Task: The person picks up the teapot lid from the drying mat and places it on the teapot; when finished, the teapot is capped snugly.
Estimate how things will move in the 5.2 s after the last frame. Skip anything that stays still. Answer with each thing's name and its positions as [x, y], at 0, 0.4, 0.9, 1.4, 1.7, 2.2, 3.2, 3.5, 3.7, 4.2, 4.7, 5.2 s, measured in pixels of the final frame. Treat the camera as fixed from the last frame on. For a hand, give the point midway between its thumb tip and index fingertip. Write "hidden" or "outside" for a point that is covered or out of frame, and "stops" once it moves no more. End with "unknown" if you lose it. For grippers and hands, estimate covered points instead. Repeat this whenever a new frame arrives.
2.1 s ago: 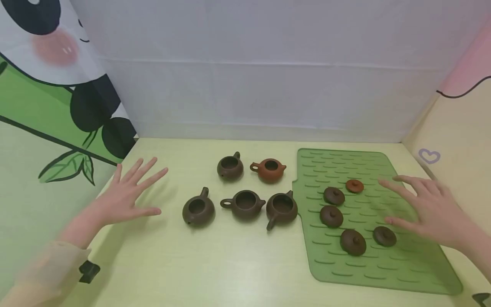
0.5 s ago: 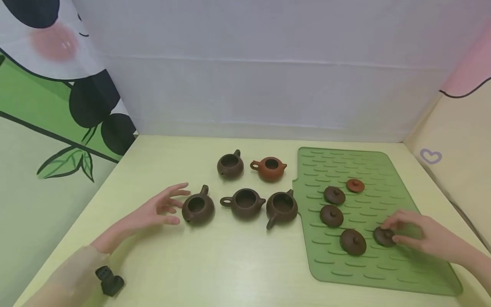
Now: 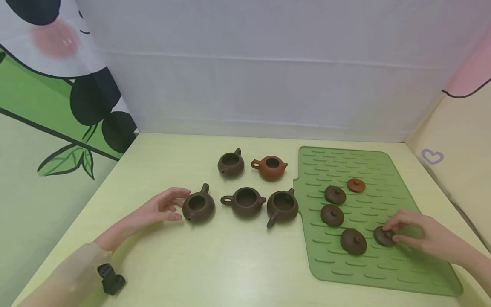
dark brown teapot lid: [385, 236] [385, 236] [368, 216] [323, 201] [298, 192] [258, 184] [202, 202] [198, 202] stops
right hand: [381, 235] [381, 234] [364, 216] [319, 201] [295, 193] [254, 186] [197, 200] [191, 199] stops

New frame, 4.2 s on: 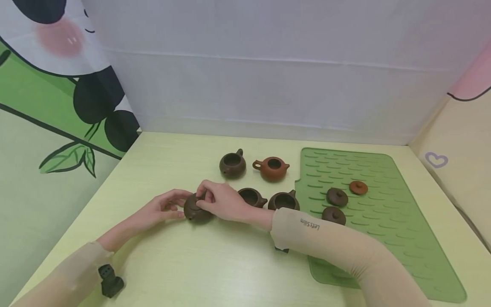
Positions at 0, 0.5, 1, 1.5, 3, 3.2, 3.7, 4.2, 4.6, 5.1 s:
left hand: [182, 203] [182, 204] [182, 203] [183, 204] [219, 180] [227, 184] [234, 192] [234, 195] [233, 198] [234, 199]
right hand: [192, 200] [192, 200] [192, 201] [202, 205] [300, 196] [316, 193] [345, 199] [353, 214] [349, 226] [351, 239]

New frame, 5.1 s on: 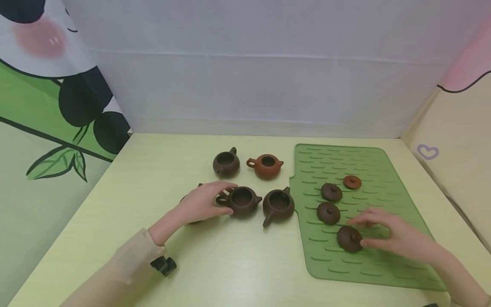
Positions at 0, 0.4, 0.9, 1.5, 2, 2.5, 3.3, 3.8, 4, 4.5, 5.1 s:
dark brown teapot lid: [350, 239] [349, 239] [349, 238] [331, 228] [304, 212] [271, 198] [243, 192] [241, 196] stops
right hand: [346, 234] [346, 237] [346, 236] [329, 226] [302, 210] [269, 197] [239, 188] [236, 192] stops

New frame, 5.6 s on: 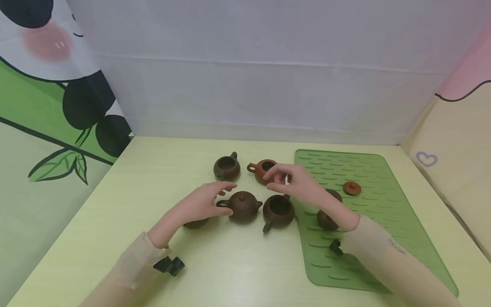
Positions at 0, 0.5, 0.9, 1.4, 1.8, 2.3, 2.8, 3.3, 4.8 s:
dark brown teapot lid: [328, 220] [328, 220] [328, 220] [328, 220] [328, 220] [328, 219] [326, 218] [314, 210] [279, 205]
left hand: [228, 198] [253, 196] [262, 197] [264, 201] stops
right hand: [259, 184] [292, 171] [315, 174] [325, 195] [325, 211] [323, 217] [321, 215] [310, 207] [276, 204]

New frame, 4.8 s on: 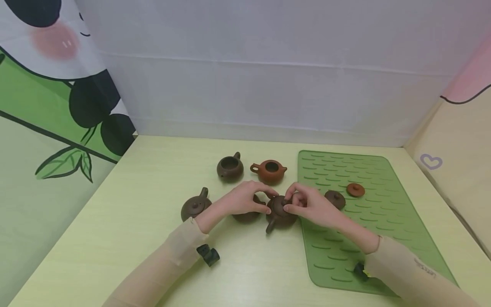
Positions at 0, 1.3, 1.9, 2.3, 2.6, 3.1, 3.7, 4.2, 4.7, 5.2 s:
left hand: [267, 203] [244, 170] [227, 160] [218, 160] [217, 163] stops
right hand: [279, 204] [278, 205] [278, 205] [278, 205] [278, 205] [278, 205] [280, 205] [302, 199] [320, 190] [329, 192]

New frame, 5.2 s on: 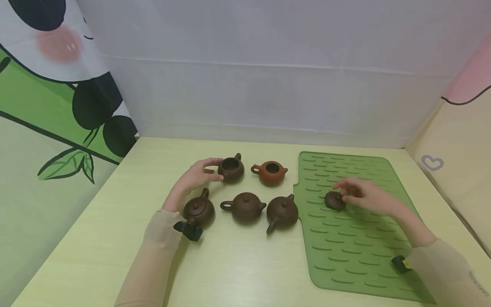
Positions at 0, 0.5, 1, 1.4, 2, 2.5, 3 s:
dark brown teapot lid: [335, 200] [335, 200] [334, 200] [329, 192] [309, 175] [282, 157] [257, 141]
right hand: [330, 193] [330, 198] [329, 196] [324, 190] [305, 171] [278, 153] [254, 137]

